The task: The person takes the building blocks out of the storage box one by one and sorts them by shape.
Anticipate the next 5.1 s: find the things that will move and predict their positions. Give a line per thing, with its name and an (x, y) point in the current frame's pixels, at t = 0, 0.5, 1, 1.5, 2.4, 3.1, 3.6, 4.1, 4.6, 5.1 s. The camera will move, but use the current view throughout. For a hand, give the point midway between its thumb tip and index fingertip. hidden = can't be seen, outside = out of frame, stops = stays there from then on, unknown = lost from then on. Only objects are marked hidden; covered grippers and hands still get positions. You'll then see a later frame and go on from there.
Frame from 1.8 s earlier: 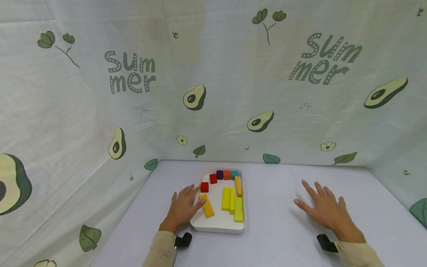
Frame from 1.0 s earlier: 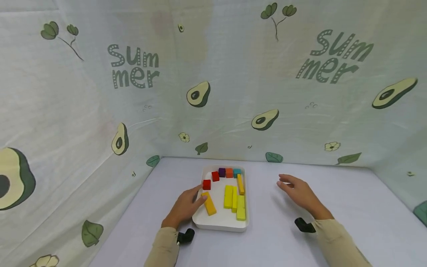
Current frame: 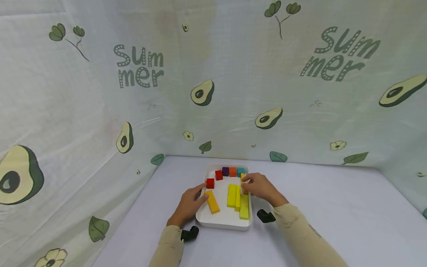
long yellow block: (238, 198) (238, 198) (237, 199) (237, 196) (247, 186) (258, 183) (263, 183) (267, 183) (274, 183) (276, 184)
right hand: (243, 186) (238, 189) (239, 195) (241, 189) (255, 180) (267, 177) (272, 178) (278, 180) (281, 182) (284, 183)

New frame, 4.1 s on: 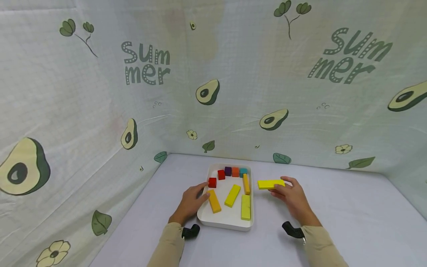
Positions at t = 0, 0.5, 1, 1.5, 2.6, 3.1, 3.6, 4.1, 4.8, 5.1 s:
long yellow block: (271, 185) (277, 184) (280, 186) (279, 186) (268, 187) (265, 188) stops
right hand: (282, 182) (285, 184) (288, 185) (289, 183) (274, 180) (271, 182) (270, 181) (270, 182) (271, 178) (256, 177)

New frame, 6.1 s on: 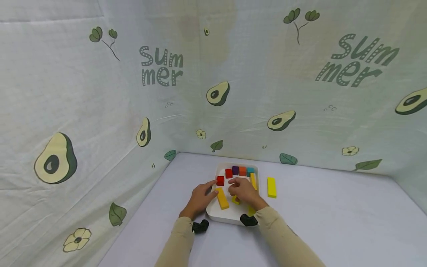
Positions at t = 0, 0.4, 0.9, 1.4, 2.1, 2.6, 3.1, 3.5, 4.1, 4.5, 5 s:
long orange block: (222, 198) (222, 198) (222, 198) (222, 199) (224, 203) (224, 203) (225, 204) (226, 202) (229, 196) (232, 191) (238, 186)
right hand: (229, 189) (225, 191) (220, 193) (220, 194) (222, 201) (222, 200) (221, 202) (224, 199) (227, 190) (233, 185) (242, 181)

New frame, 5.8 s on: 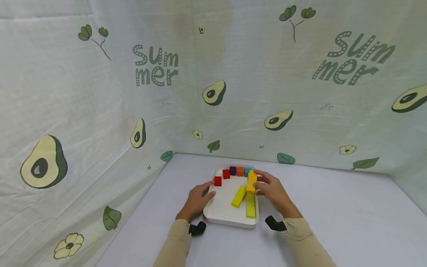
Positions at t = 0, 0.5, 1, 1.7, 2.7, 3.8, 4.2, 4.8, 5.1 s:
long orange block: (252, 182) (265, 182) (274, 182) (280, 188) (278, 188) stops
right hand: (256, 179) (269, 179) (279, 180) (284, 187) (284, 188) (284, 188) (283, 182) (262, 183) (252, 184)

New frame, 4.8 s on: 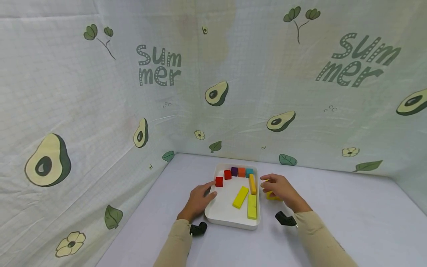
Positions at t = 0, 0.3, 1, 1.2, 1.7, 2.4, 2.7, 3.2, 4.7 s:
long yellow block: (240, 197) (240, 197) (240, 197) (240, 197) (241, 200) (233, 201) (232, 201) (230, 202) (232, 194)
right hand: (263, 184) (254, 185) (244, 190) (243, 192) (240, 197) (233, 200) (230, 200) (228, 200) (231, 190)

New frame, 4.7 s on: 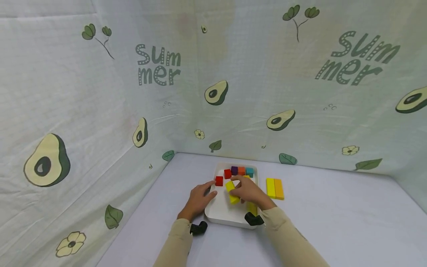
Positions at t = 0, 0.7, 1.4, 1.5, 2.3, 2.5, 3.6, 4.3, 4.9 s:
long yellow block: (232, 193) (238, 187) (247, 185) (249, 184) (264, 182) (267, 181) (288, 182) (288, 189) (287, 189)
right hand: (231, 189) (240, 182) (250, 180) (253, 180) (269, 179) (272, 178) (295, 179) (294, 187) (295, 189)

